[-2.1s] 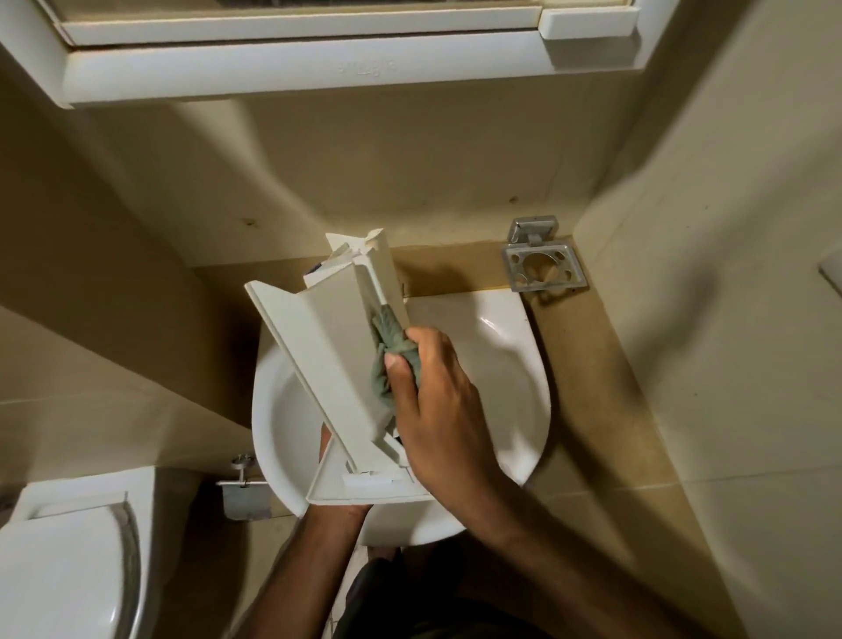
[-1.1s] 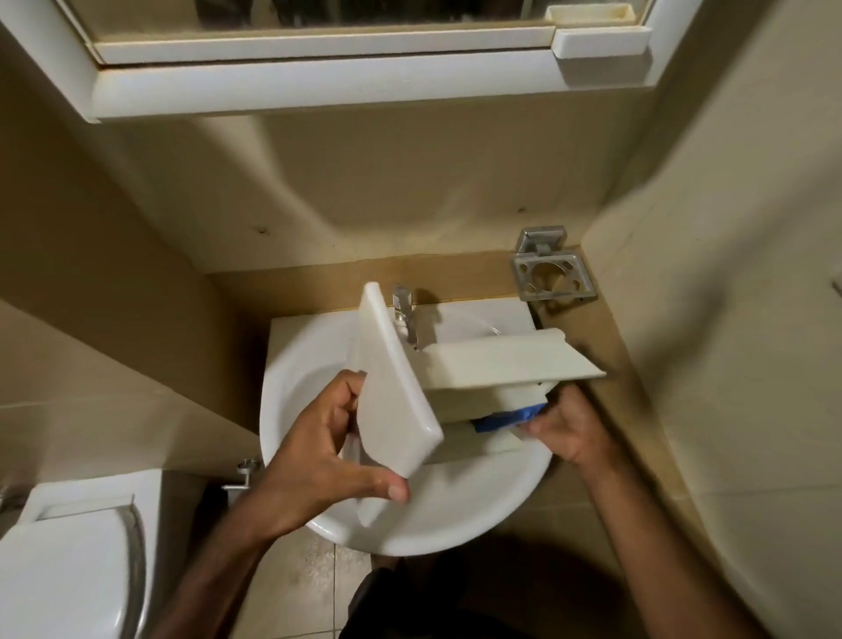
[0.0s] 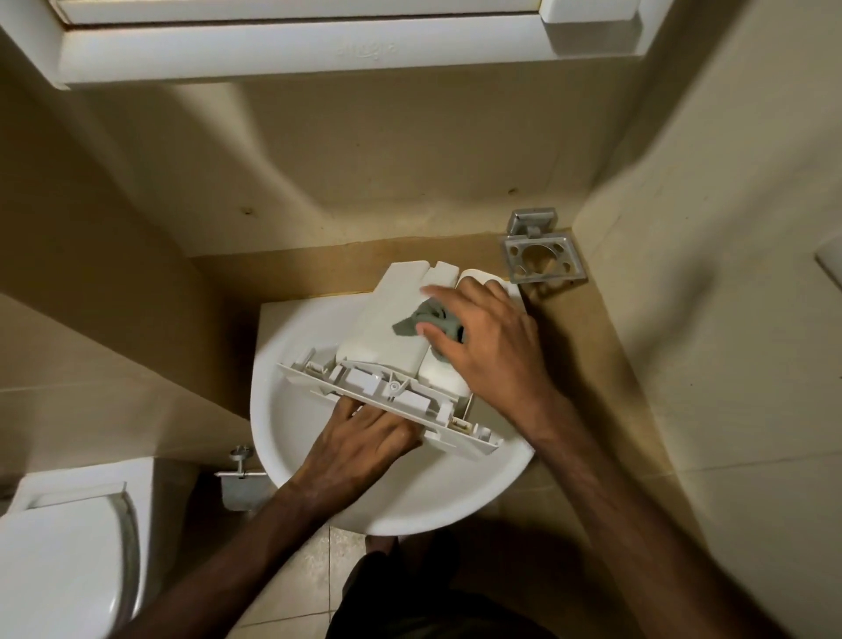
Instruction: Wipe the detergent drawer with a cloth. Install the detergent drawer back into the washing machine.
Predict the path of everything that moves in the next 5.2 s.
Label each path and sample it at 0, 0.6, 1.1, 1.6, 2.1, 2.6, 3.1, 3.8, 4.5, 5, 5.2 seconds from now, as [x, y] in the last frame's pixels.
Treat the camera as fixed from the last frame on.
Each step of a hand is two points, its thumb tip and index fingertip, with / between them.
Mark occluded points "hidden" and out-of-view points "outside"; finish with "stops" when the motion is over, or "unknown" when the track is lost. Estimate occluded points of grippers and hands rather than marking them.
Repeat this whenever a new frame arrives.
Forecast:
white detergent drawer with blue insert: [401, 353] [402, 339] [400, 344] [396, 347] [384, 342] [358, 344] [363, 371] [328, 376] outside outside outside
green cloth: [432, 323] [428, 298] [376, 292] [400, 265] [445, 316] [552, 314] [541, 217] [524, 247] [405, 353] hidden hidden
left hand: [417, 430]/[410, 416] [406, 415]/[402, 411] [394, 412]/[407, 405] [383, 418]/[403, 414] [410, 429]/[392, 392] [418, 418]/[381, 334] [330, 383]/[316, 341] [243, 371]/[282, 358] outside outside outside
right hand: [425, 323]/[433, 295] [427, 278]/[443, 263] [397, 283]/[378, 269] [433, 286]/[408, 262] [483, 329]/[470, 306] [578, 300]/[607, 272] [568, 243]/[552, 220] [552, 261]/[547, 227] [100, 601]/[146, 566] outside outside

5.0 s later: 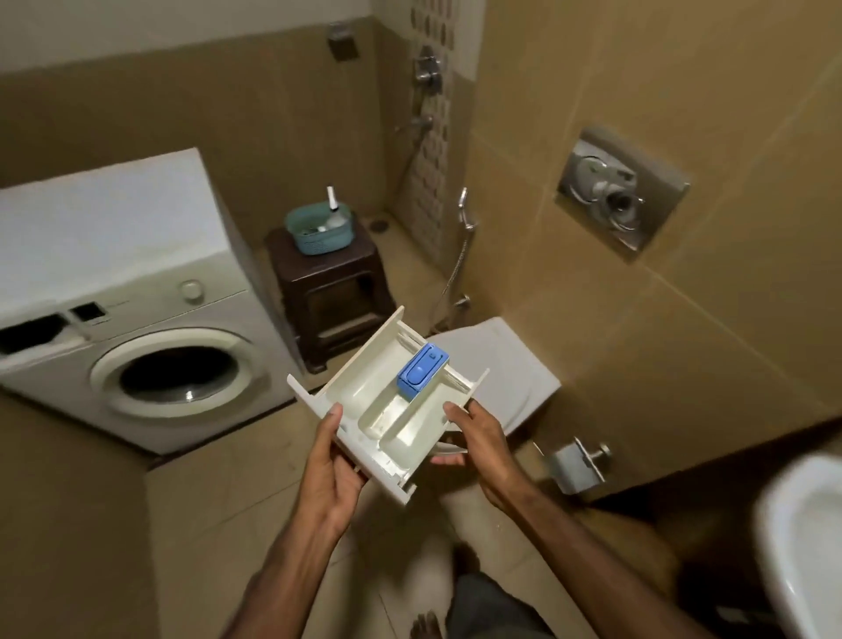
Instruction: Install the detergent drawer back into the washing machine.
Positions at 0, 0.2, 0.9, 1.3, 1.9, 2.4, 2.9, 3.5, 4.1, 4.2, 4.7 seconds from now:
white detergent drawer with blue insert: [388, 399] [324, 379] [127, 346] [16, 364] outside outside outside [6, 383] stops
left hand: [346, 409]/[358, 400] [285, 402]/[301, 402] [101, 377]/[120, 386] outside/[27, 405] outside outside/[7, 422] outside/[12, 415] outside/[11, 415] outside/[11, 413] outside/[11, 412] outside/[11, 406]
right hand: [447, 409]/[443, 394] [383, 375]/[376, 364] [164, 310]/[162, 314] [52, 321]/[62, 332] [55, 266]/[66, 260] [71, 272]/[74, 263] [65, 273]/[74, 268] stops

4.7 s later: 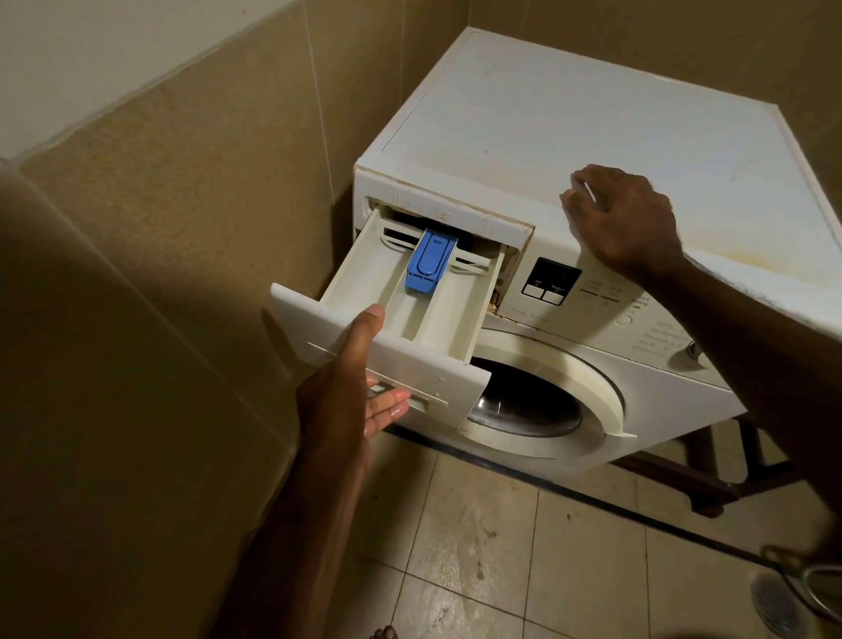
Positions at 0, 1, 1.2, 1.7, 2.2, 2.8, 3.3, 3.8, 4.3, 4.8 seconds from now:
white detergent drawer with blue insert: [405, 306] [409, 287] [420, 270] [442, 240] [440, 241] [423, 264] [408, 291] [426, 259] [439, 239] [438, 243]
left hand: [386, 315]/[367, 346] [404, 275]/[378, 304] [422, 240]/[397, 271] [443, 194]/[431, 225] [428, 214]/[433, 231] [411, 268]/[402, 268] [386, 315]/[381, 306] [422, 250]/[414, 257] [437, 219]/[438, 228] [419, 224]/[427, 234]

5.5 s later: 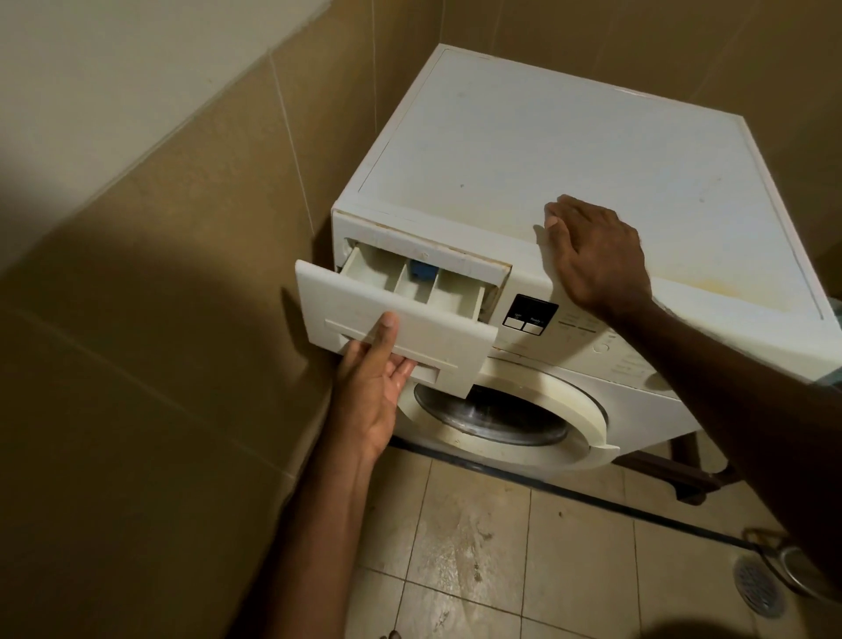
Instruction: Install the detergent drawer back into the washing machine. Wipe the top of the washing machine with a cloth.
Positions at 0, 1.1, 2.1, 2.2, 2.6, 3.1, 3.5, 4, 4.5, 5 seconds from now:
white detergent drawer with blue insert: [403, 310] [416, 280] [414, 266] stops
black and white checkered cloth: hidden hidden [784, 323] [784, 323] [784, 323] [784, 323] [784, 323] [762, 328] [814, 295] outside
left hand: [390, 325]/[379, 310] [416, 274]/[407, 272] [467, 229]/[455, 218] [514, 227]/[503, 212] [660, 222]/[654, 219] outside [830, 319]/[819, 298] [791, 326]/[777, 308] [807, 292]/[790, 284] outside
right hand: [564, 219]/[553, 223] [561, 222]/[551, 220] [550, 234]/[566, 217] [578, 236]/[593, 221] outside/[839, 253] outside [840, 333]/[832, 340] [787, 335]/[780, 346] [829, 307]/[825, 310] outside

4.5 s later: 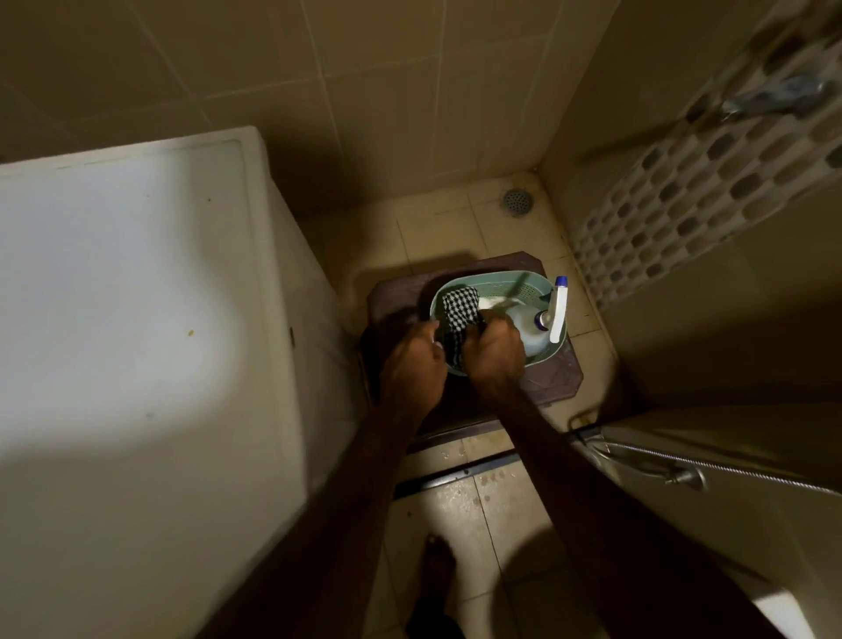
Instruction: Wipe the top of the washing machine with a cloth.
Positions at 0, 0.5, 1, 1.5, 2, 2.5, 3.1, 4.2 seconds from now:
black and white checkered cloth: [458, 316] [340, 382] outside outside outside [223, 632] [252, 621] outside
left hand: [435, 337]/[430, 315] [350, 362]/[339, 346] outside outside outside outside outside outside
right hand: [476, 325]/[481, 318] [355, 411]/[366, 369] outside outside outside [188, 629]/[240, 544] [200, 605]/[259, 519] outside/[43, 551]

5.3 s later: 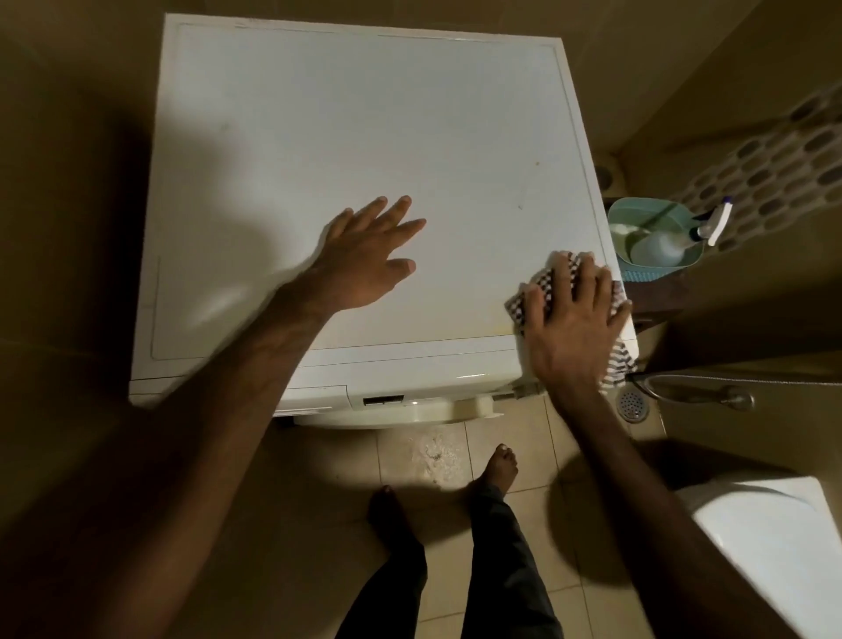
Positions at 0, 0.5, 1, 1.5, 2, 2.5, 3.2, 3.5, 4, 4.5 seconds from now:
black and white checkered cloth: [568, 314] [535, 328] [457, 335] [410, 353] [272, 357] [186, 280] [277, 373] [317, 373] [256, 388] [239, 338]
left hand: [412, 256]/[421, 215] [253, 272]/[251, 243] [238, 291]/[238, 252] [150, 277]/[164, 233] [86, 324]/[100, 311] [27, 365]/[71, 351] [93, 422]/[149, 430] [88, 426]/[132, 422] [99, 419]/[125, 404] [77, 338]/[109, 324]
right hand: [538, 282]/[569, 253] [492, 309]/[516, 271] [416, 323]/[442, 285] [356, 343]/[385, 293] [209, 377]/[216, 312] [104, 344]/[137, 321] [287, 410]/[239, 411] [310, 390]/[260, 403] [272, 405]/[219, 414] [156, 398]/[118, 344]

